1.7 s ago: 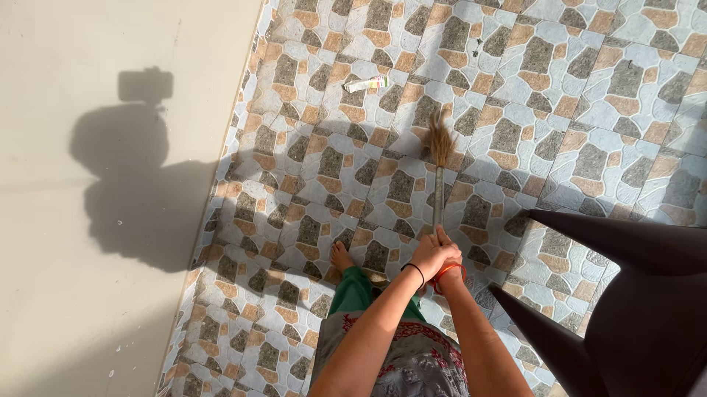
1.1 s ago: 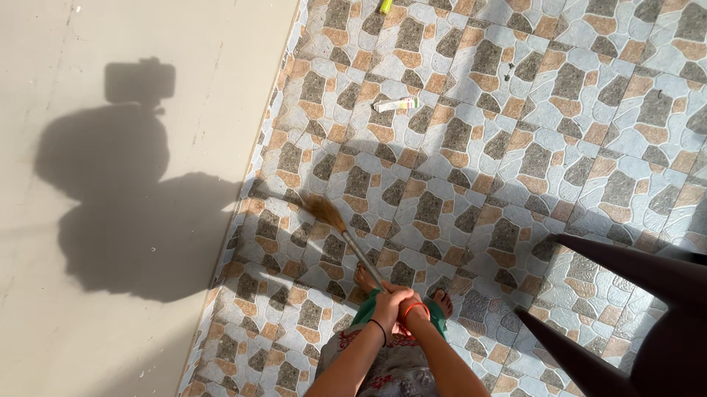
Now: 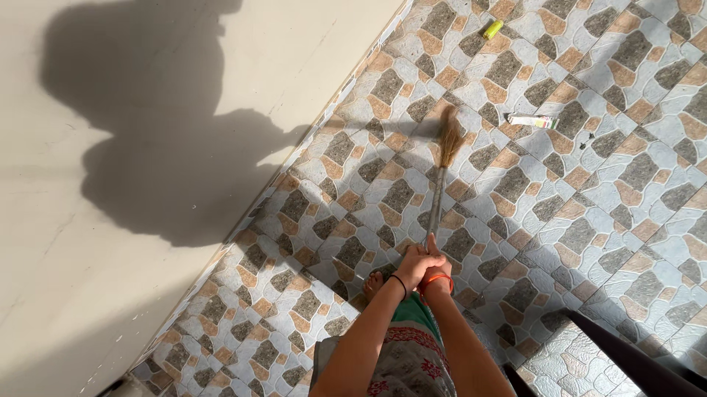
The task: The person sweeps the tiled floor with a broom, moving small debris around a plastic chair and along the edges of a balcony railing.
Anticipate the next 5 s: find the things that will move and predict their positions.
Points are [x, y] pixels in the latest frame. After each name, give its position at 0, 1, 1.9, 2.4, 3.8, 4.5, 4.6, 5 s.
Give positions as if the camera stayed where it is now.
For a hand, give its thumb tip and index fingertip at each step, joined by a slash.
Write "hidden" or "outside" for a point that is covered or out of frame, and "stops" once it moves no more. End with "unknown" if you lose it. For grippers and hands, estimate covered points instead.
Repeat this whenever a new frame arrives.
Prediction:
straw broom with grey handle: [441, 176] [369, 154] [361, 235] [487, 138] [460, 159] [507, 252] [501, 196] [523, 380]
left hand: [439, 255]/[430, 254] [407, 237]/[399, 233] [417, 273]/[413, 278] [496, 220]/[483, 220] [419, 233]/[406, 217] [447, 283]/[434, 273] [463, 272]/[450, 256] [481, 380]/[470, 356]
right hand: [421, 286]/[424, 271] [396, 266]/[402, 252] [398, 283]/[410, 275] [470, 217]/[457, 221] [411, 205]/[413, 203] [428, 262]/[433, 266] [440, 243]/[447, 242] [449, 318]/[453, 318]

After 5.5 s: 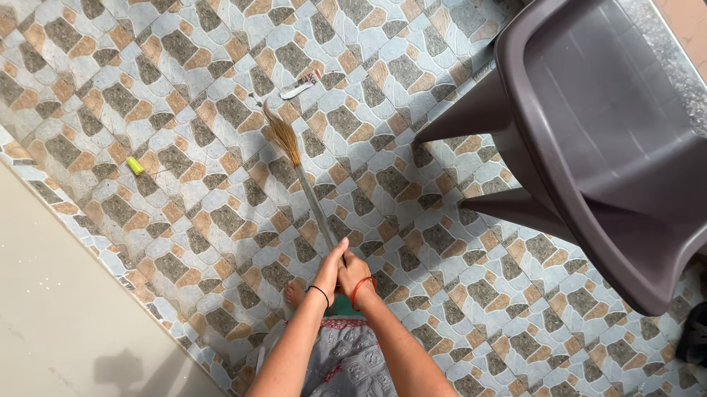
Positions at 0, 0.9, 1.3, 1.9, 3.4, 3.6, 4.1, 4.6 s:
straw broom with grey handle: [303, 179] [310, 165] [328, 157] [352, 170] [499, 187] [482, 216] [495, 134] [465, 127]
dark brown plastic chair: [602, 149] [590, 274] [538, 394] outside stops
flattened white tube: [299, 85] [183, 143] stops
left hand: [346, 249]/[346, 258] [298, 239]/[291, 244] [317, 226]/[300, 230] [301, 214]/[300, 211] [455, 223]/[448, 217] [449, 238]/[440, 241] [451, 207]/[444, 196] [430, 174]/[422, 176]
right hand: [338, 258]/[342, 252] outside/[616, 390] outside [356, 271]/[361, 253] [453, 224]/[453, 217] [451, 235]/[446, 232] [447, 201]/[449, 193] [425, 170]/[428, 168]

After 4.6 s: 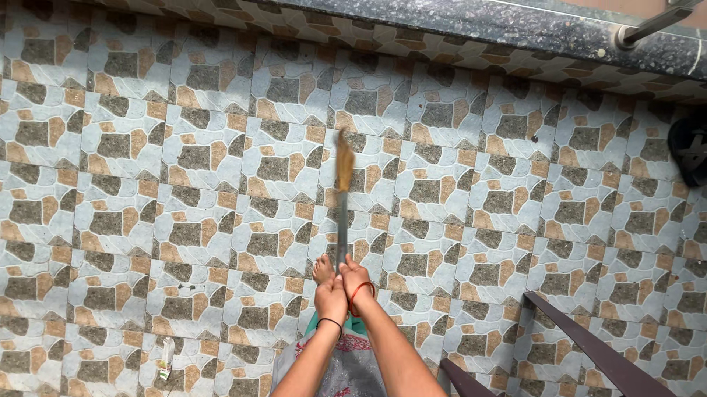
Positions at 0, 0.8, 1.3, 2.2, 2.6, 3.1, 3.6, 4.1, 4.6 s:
straw broom with grey handle: [342, 201] [343, 140] [507, 160] [472, 147] [305, 90] [535, 74] outside [385, 29] outside
left hand: [339, 275]/[338, 274] [350, 207]/[345, 204] [481, 200]/[474, 201] [455, 169]/[449, 174] [340, 145]/[333, 144] [478, 150]/[475, 149] [308, 93]/[305, 92] [362, 108]/[357, 104] [283, 95]/[279, 92]
right hand: [340, 260]/[344, 250] [348, 207]/[348, 201] [476, 202]/[475, 196] [454, 171]/[455, 169] [335, 144]/[336, 139] [494, 159]/[506, 151] [306, 92]/[310, 79] [381, 107]/[389, 100] [298, 89]/[303, 77]

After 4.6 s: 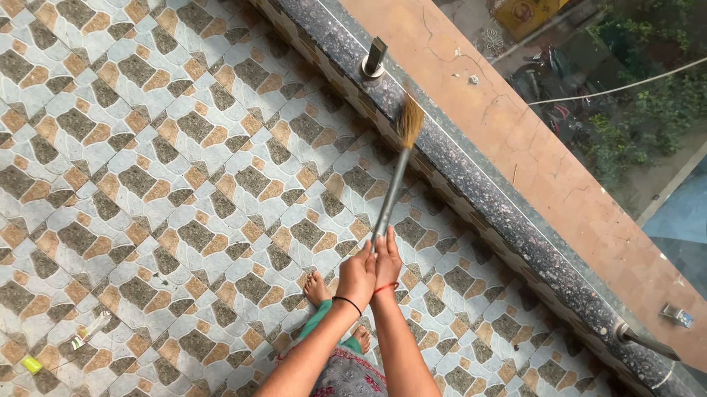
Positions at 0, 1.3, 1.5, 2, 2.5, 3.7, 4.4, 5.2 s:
straw broom with grey handle: [402, 163] [277, 75] [320, 55] [366, 146] [367, 183] [311, 149] [230, 162] [228, 158]
left hand: [372, 256]/[368, 244] [276, 163]/[267, 159] [295, 141]/[290, 137] [365, 216]/[358, 213] [349, 218]/[352, 228] [309, 214]/[315, 217] [248, 227]/[255, 231] [240, 224]/[250, 227]
right hand: [380, 240]/[388, 229] [277, 156]/[283, 143] [301, 139]/[311, 127] [364, 204]/[366, 198] [342, 215]/[347, 210] [318, 205]/[322, 198] [262, 214]/[263, 209] [258, 208]/[259, 205]

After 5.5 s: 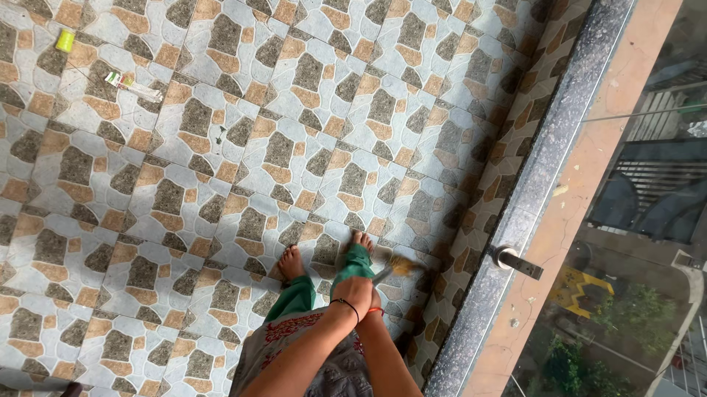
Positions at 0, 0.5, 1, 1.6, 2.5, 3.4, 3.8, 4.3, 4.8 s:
straw broom with grey handle: [384, 273] [445, 223] [425, 141] [348, 167] [366, 239] [352, 176] [287, 216] [316, 160] [283, 284]
left hand: [366, 286]/[365, 289] [408, 256]/[402, 260] [425, 195]/[419, 203] [377, 244]/[373, 248] [449, 243]/[450, 245] [419, 212]/[415, 211] [372, 258]/[368, 247] [380, 205]/[376, 198] [342, 281]/[336, 271]
right hand: [354, 272]/[352, 274] [401, 237]/[400, 238] [411, 191]/[408, 191] [363, 228]/[364, 213] [432, 249]/[423, 244] [409, 210]/[401, 206] [361, 258]/[352, 245] [371, 203]/[368, 193] [336, 284]/[329, 280]

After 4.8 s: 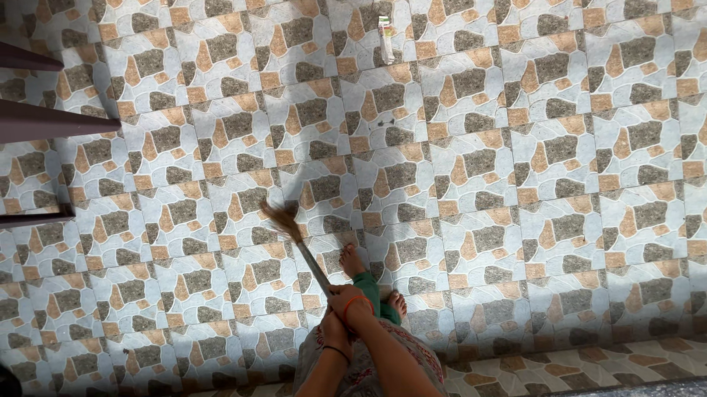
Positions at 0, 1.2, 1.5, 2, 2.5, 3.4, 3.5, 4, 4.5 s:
straw broom with grey handle: [305, 251] [449, 150] [418, 111] [405, 118] [287, 104] [268, 64] [252, 105] [402, 29] [295, 61]
left hand: [338, 302]/[340, 289] [442, 221]/[447, 223] [402, 214]/[407, 210] [426, 185]/[414, 181] [321, 189]/[328, 180] [299, 145]/[305, 137] [285, 151]/[295, 146] [387, 93]/[393, 97] [329, 120]/[340, 125]
right hand: [332, 299]/[329, 288] [438, 218]/[441, 207] [401, 197]/[408, 175] [420, 189]/[421, 180] [312, 178]/[312, 162] [291, 143]/[302, 131] [283, 153]/[287, 145] [384, 87]/[394, 87] [329, 109]/[330, 103]

